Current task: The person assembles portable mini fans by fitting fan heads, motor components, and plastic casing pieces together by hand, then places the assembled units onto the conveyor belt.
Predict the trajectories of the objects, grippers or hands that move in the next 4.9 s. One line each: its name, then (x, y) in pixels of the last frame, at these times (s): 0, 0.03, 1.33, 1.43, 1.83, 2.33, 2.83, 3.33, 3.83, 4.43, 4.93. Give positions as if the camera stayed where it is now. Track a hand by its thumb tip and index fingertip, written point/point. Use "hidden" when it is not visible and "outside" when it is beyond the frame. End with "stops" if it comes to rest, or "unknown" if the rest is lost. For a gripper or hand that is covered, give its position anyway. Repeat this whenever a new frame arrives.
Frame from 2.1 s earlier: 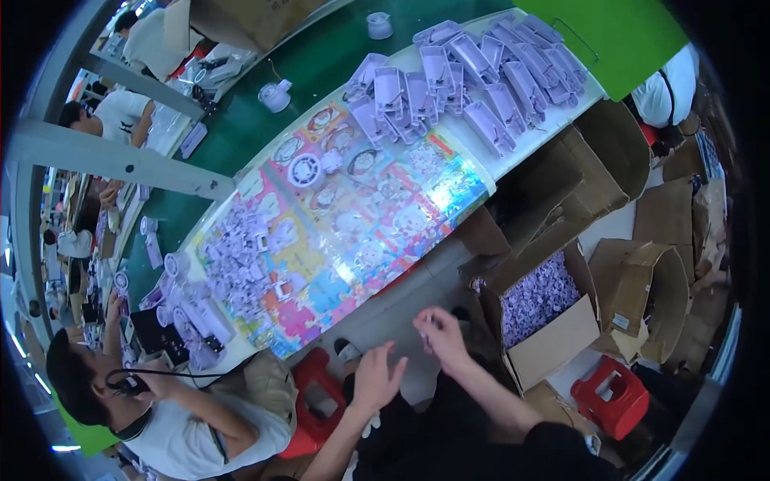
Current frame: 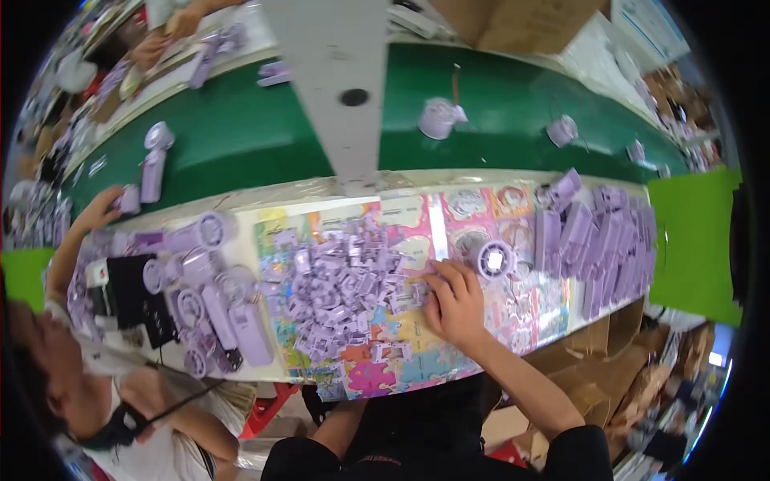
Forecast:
purple round fan head: (438, 118) (438, 118) (438, 118) (438, 118) (438, 118) (438, 118) (438, 118) (437, 131) (436, 153) (385, 385) (374, 378)
purple handle casing: (274, 73) (274, 73) (215, 74) (222, 86) (272, 165) (404, 343) (454, 343) (448, 336) stops
handful of small purple clips: (423, 286) (424, 289) hidden hidden hidden (468, 320) stops
small purple hinge clip: hidden hidden hidden hidden hidden hidden hidden hidden (469, 292) (495, 308) (418, 385)
right hand: (433, 294)/(428, 276) (433, 295)/(428, 277) (420, 295)/(422, 279) (412, 298)/(417, 281) (417, 290)/(421, 277) (426, 279)/(434, 266) (449, 294)/(458, 272) (448, 302)/(457, 283) (464, 300)/(476, 285) (492, 313)/(500, 296) (424, 392)/(410, 372)

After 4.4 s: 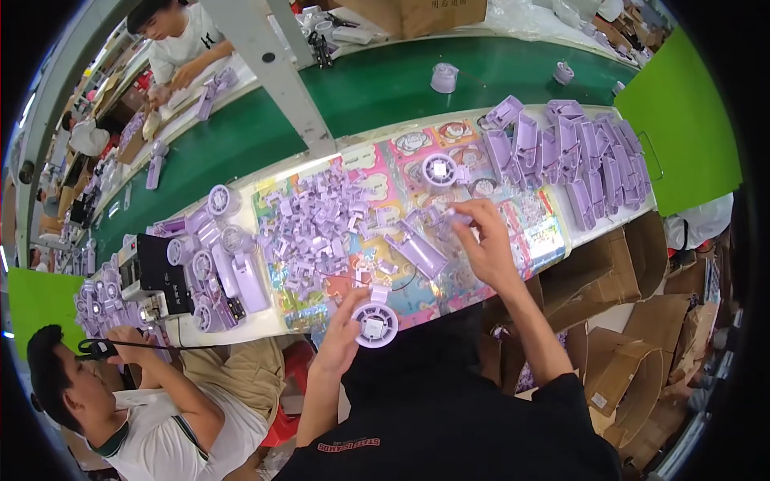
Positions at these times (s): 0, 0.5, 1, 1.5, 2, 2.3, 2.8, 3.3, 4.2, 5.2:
purple round fan head: (374, 323) (360, 327) (369, 332) (373, 328) (404, 310) (509, 256) (509, 232) (505, 255) (478, 256) (320, 80)
purple handle casing: (417, 251) (417, 251) (417, 251) (417, 251) (417, 251) (417, 251) (417, 258) (441, 259) (425, 266) (335, 112)
small purple hinge clip: (460, 218) (391, 295) (390, 307) (401, 319) (432, 296) (510, 227) (494, 238) (474, 251) hidden hidden
left hand: (351, 313)/(369, 287) (364, 317)/(370, 294) (376, 327)/(380, 303) (389, 322)/(388, 311) (412, 303)/(410, 290) (433, 288)/(427, 263) (435, 286)/(425, 260) (430, 275)/(434, 226) (439, 282)/(440, 251) (335, 88)/(311, 97)
right hand: (458, 224)/(459, 203) (399, 303)/(379, 282) (391, 308)/(384, 291) (397, 331)/(393, 306) (430, 304)/(426, 284) (511, 218)/(512, 216) (490, 249)/(512, 218) (505, 276)/(492, 244) (468, 279)/(451, 265) (445, 232)/(457, 214)

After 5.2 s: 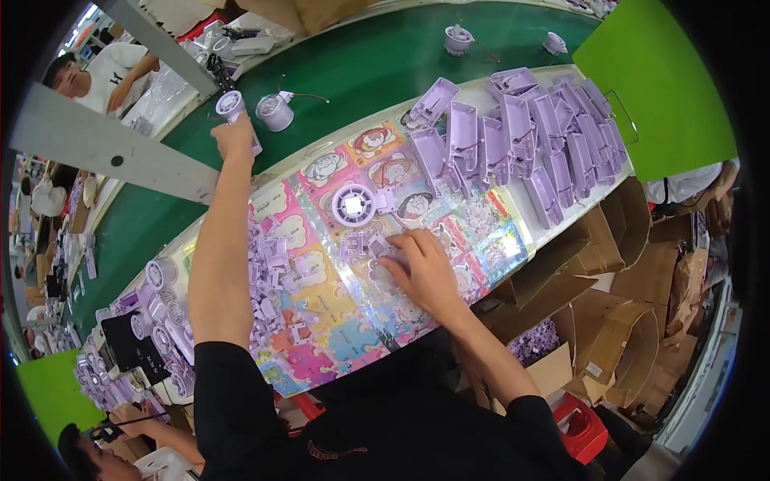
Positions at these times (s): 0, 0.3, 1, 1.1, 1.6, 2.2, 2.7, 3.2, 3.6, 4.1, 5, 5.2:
purple round fan head: (230, 106) (218, 116) (150, 193) stops
purple round fan head: (274, 113) (268, 114) (278, 329) (298, 351) (315, 334) (341, 340) (364, 342) (380, 345) (439, 264) (446, 260) (516, 294) (489, 305)
purple handle casing: (250, 139) (239, 151) (165, 241) stops
purple handle casing: (431, 158) (431, 158) (431, 158) (431, 158) (431, 158) (431, 158) (431, 158) (431, 158) (433, 159) (420, 160) (437, 254) (422, 278)
small purple hinge clip: hidden hidden hidden (399, 251) (397, 248) (369, 301) (392, 310) (403, 305) (457, 235) (465, 245) (483, 272) (449, 290)
left hand: (246, 111)/(226, 126) (276, 96)/(251, 82) (272, 265)/(297, 249) (291, 305)/(305, 285) (337, 313)/(336, 292) (360, 320)/(352, 293) (384, 319)/(378, 308) (395, 307)/(391, 308) (421, 193)/(427, 168) (393, 165)/(393, 151) (420, 277)/(436, 226) (423, 306)/(436, 255)
right hand: (383, 263)/(393, 240) (390, 260)/(398, 241) (393, 260)/(392, 237) (395, 260)/(394, 238) (400, 261)/(393, 245) (382, 310)/(375, 289) (390, 325)/(388, 303) (403, 313)/(401, 298) (465, 230)/(460, 228) (438, 272)/(450, 235) (490, 296)/(512, 267) (470, 311)/(473, 288)

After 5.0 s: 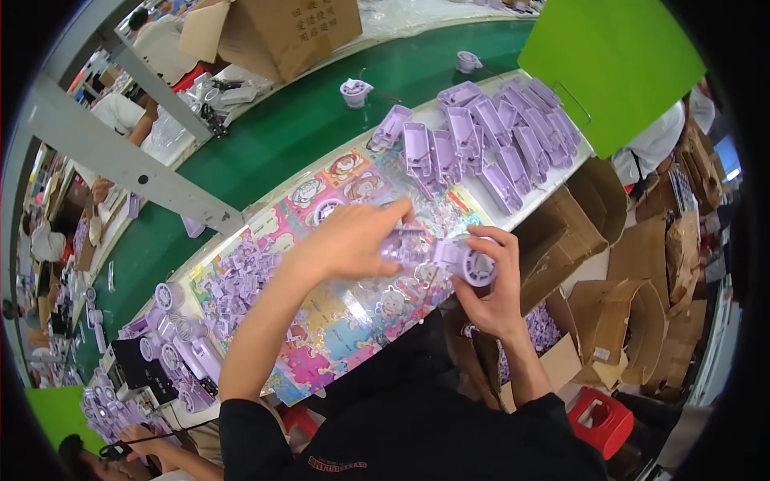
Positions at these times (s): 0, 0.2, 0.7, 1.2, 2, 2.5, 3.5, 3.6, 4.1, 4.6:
purple round fan head: (476, 263) (452, 273) (434, 282) (276, 119) (231, 148) stops
purple round fan head: (355, 93) (355, 93) (355, 93) (355, 93) (355, 93) (294, 116) (294, 345) (302, 339) (323, 339) (337, 343)
purple handle casing: (405, 247) (396, 269) (382, 279) (262, 162) (232, 179) stops
small purple hinge clip: (446, 253) (417, 270) (406, 275) hidden hidden hidden hidden hidden hidden hidden
small purple hinge clip: hidden hidden hidden hidden (398, 255) (400, 257) (375, 262) (368, 281) (371, 288) (369, 312)
left hand: (393, 267)/(400, 222) (399, 291)/(404, 247) (398, 294)/(402, 270) (271, 146)/(260, 150) (325, 112)/(314, 79) (320, 137)/(302, 116) (335, 334)/(314, 315) (340, 330)/(321, 312) (360, 334)/(341, 305) (363, 323)/(357, 315)
right hand: (460, 276)/(468, 242) (442, 290)/(435, 262) (433, 294)/(415, 274) (389, 263)/(390, 235) (392, 259)/(395, 244) (393, 258)/(396, 243) (373, 275)/(363, 251) (365, 294)/(354, 269) (370, 301)/(362, 281) (369, 321)/(366, 306)

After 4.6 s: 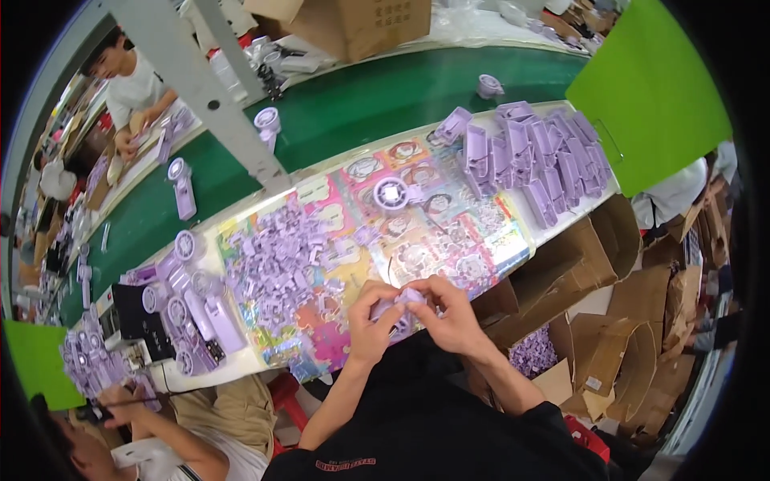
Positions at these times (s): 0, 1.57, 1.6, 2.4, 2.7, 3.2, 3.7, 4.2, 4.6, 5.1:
purple round fan head: (391, 315) (502, 267) (502, 267) (477, 272) (466, 275) (443, 240) (341, 104) (304, 113) stops
purple round fan head: (390, 192) (390, 192) (390, 192) (390, 192) (390, 192) (390, 192) (403, 215) (452, 237) (457, 232) (473, 248)
purple handle casing: (476, 148) (480, 147) (481, 146) (415, 256) (407, 264) (396, 250) (333, 144) (315, 143) stops
purple handle casing: (452, 125) (452, 125) (452, 125) (452, 125) (452, 125) (452, 125) (452, 125) (452, 125) (448, 127) (394, 197)
small purple hinge clip: (410, 296) (487, 259) (488, 258) (444, 261) (432, 264) hidden hidden hidden hidden hidden
left hand: (401, 306)/(397, 297) (454, 152)/(483, 147) (454, 152)/(482, 146) (405, 285)/(424, 235) (421, 286)/(415, 247) (402, 253)/(403, 235) (339, 128)/(334, 133) (393, 118)/(394, 97) (438, 153)/(437, 118) (397, 234)/(388, 188)
right hand: (410, 304)/(408, 288) (475, 277)/(504, 261) (476, 276)/(505, 260) (459, 285)/(468, 242) (459, 291)/(447, 242) (444, 253)/(449, 204) (405, 233)/(399, 202) (435, 247)/(446, 227) (435, 241)/(462, 211) (461, 262)/(470, 226)

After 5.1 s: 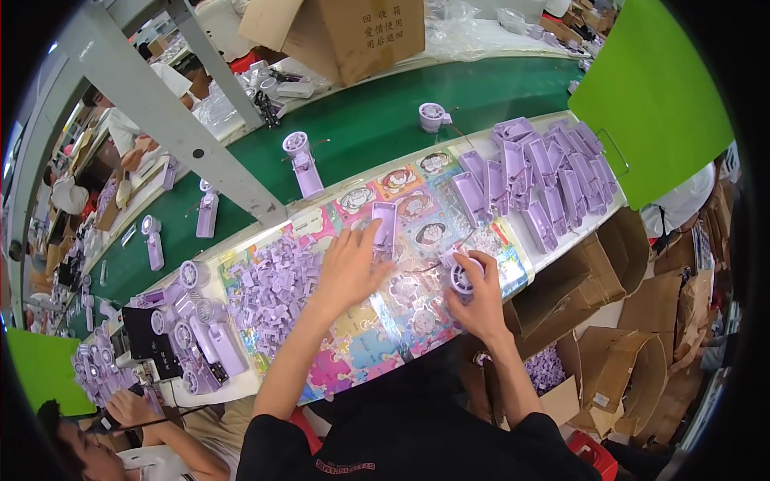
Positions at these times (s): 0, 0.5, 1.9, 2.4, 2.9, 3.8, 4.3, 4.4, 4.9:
purple round fan head: (464, 277) (470, 299) (453, 309) (449, 279) (339, 119) (308, 124) stops
purple round fan head: (432, 117) (432, 117) (432, 117) (432, 117) (432, 117) (385, 128) (374, 164) (375, 176) (369, 291)
purple handle casing: (383, 228) (388, 241) (406, 296) (401, 273) (327, 155) (304, 159) stops
small purple hinge clip: hidden hidden hidden hidden (362, 267) (401, 250) (398, 238) (399, 239) (412, 269)
left hand: (388, 264)/(377, 219) (373, 244)/(398, 232) (424, 311)/(428, 284) (415, 285)/(419, 257) (334, 142)/(321, 144) (386, 154)/(394, 138) (383, 168)/(384, 146) (389, 176)/(385, 153) (400, 294)/(382, 250)
right hand: (454, 290)/(462, 255) (457, 309)/(470, 280) (454, 316)/(437, 292) (446, 280)/(442, 252) (368, 282)/(374, 267) (393, 258)/(400, 240) (394, 248)/(397, 229) (400, 245)/(404, 227) (412, 277)/(416, 253)

